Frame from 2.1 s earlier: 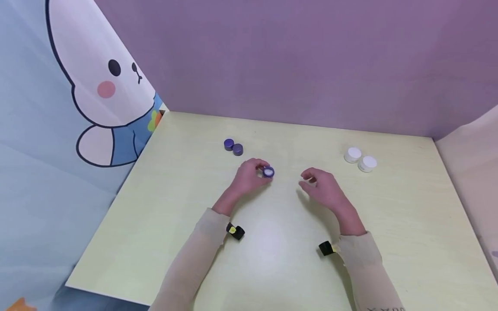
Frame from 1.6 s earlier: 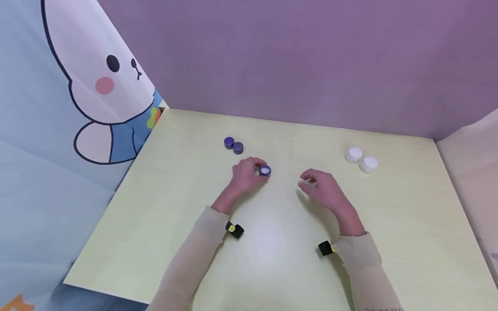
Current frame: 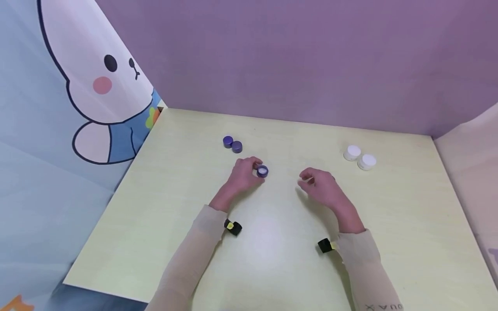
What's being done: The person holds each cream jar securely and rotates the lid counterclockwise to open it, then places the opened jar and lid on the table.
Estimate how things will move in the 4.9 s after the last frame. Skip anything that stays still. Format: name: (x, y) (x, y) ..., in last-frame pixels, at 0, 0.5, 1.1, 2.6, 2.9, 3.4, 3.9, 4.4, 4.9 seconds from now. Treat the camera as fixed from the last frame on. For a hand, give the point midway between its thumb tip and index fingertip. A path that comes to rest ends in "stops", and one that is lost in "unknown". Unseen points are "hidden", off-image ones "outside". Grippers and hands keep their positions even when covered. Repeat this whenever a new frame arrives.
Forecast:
small purple cream jar: (237, 149) (237, 149) (237, 149) (237, 148) (236, 148) (235, 144) (240, 146) (246, 155) (264, 165)
purple jar lid: (237, 145) (237, 145) (237, 145) (237, 145) (236, 145) (235, 142) (239, 143) (245, 152) (264, 162)
left hand: (261, 171) (259, 172) (245, 170) (237, 147) (236, 147) (234, 144) (240, 145) (247, 155) (264, 164)
right hand: (299, 180) (327, 168) (323, 170) (319, 175) (317, 176) (317, 178) (304, 176) (282, 179) (288, 179)

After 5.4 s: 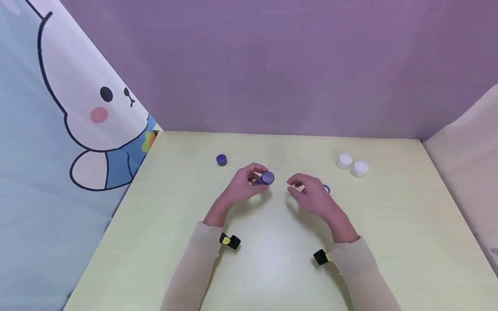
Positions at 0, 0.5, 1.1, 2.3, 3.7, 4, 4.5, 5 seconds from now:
small purple cream jar: (267, 179) (273, 185) (273, 186) (282, 192) (283, 198) (284, 200) (283, 204) (283, 205)
purple jar lid: (268, 177) (276, 184) (277, 185) (287, 192) (286, 197) (286, 198) (284, 202) (284, 202)
left hand: (266, 179) (274, 186) (273, 188) (282, 195) (285, 199) (284, 201) (283, 205) (278, 203)
right hand: (287, 185) (300, 185) (293, 189) (288, 194) (287, 194) (289, 193) (290, 193) (288, 197)

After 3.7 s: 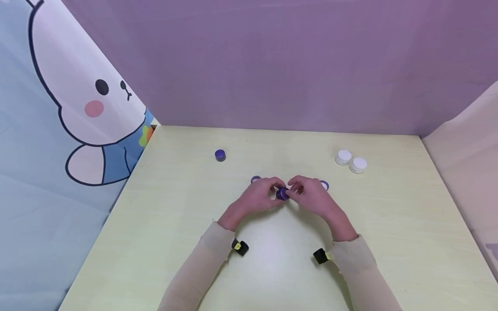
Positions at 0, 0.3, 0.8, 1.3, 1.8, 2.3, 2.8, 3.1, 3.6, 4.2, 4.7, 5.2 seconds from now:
small purple cream jar: (282, 194) (283, 196) (282, 200) (282, 201) (282, 201) (282, 199) (280, 194) (281, 193) (281, 190) (282, 187) (284, 185) (286, 181)
purple jar lid: (285, 193) (285, 194) (283, 198) (282, 198) (282, 198) (283, 197) (281, 193) (283, 192) (286, 191) (288, 187) (290, 183) (291, 179)
left hand: (284, 196) (283, 197) (282, 201) (277, 199) (278, 202) (281, 201) (280, 197) (281, 197) (283, 195) (283, 191) (286, 189) (287, 185)

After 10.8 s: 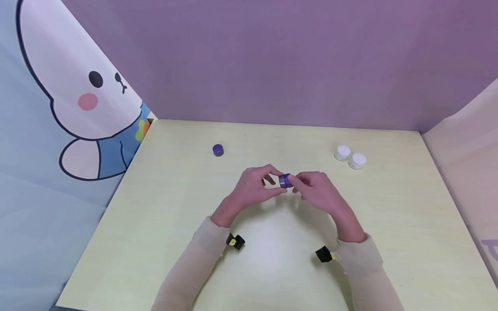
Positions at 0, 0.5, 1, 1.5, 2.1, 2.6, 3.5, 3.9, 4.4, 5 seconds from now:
purple jar lid: (289, 180) (289, 180) (289, 180) (288, 179) (289, 180) (289, 180) (289, 181) (293, 180) (309, 174) (323, 167)
right hand: (288, 182) (287, 182) (292, 176) (287, 181) (289, 181) (291, 177) (289, 182) (293, 182) (309, 177) (322, 168)

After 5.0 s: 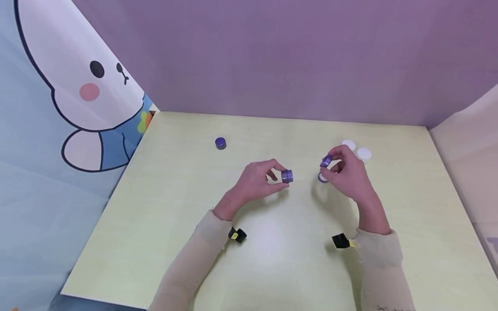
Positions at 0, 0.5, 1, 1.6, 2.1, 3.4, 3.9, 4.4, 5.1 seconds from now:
purple jar lid: (326, 162) (334, 162) (340, 162) (350, 160) (353, 161) (345, 171) (343, 174) (339, 176) (337, 177)
right hand: (325, 162) (331, 164) (339, 164) (351, 161) (354, 161) (344, 173) (341, 176) (338, 178) (337, 179)

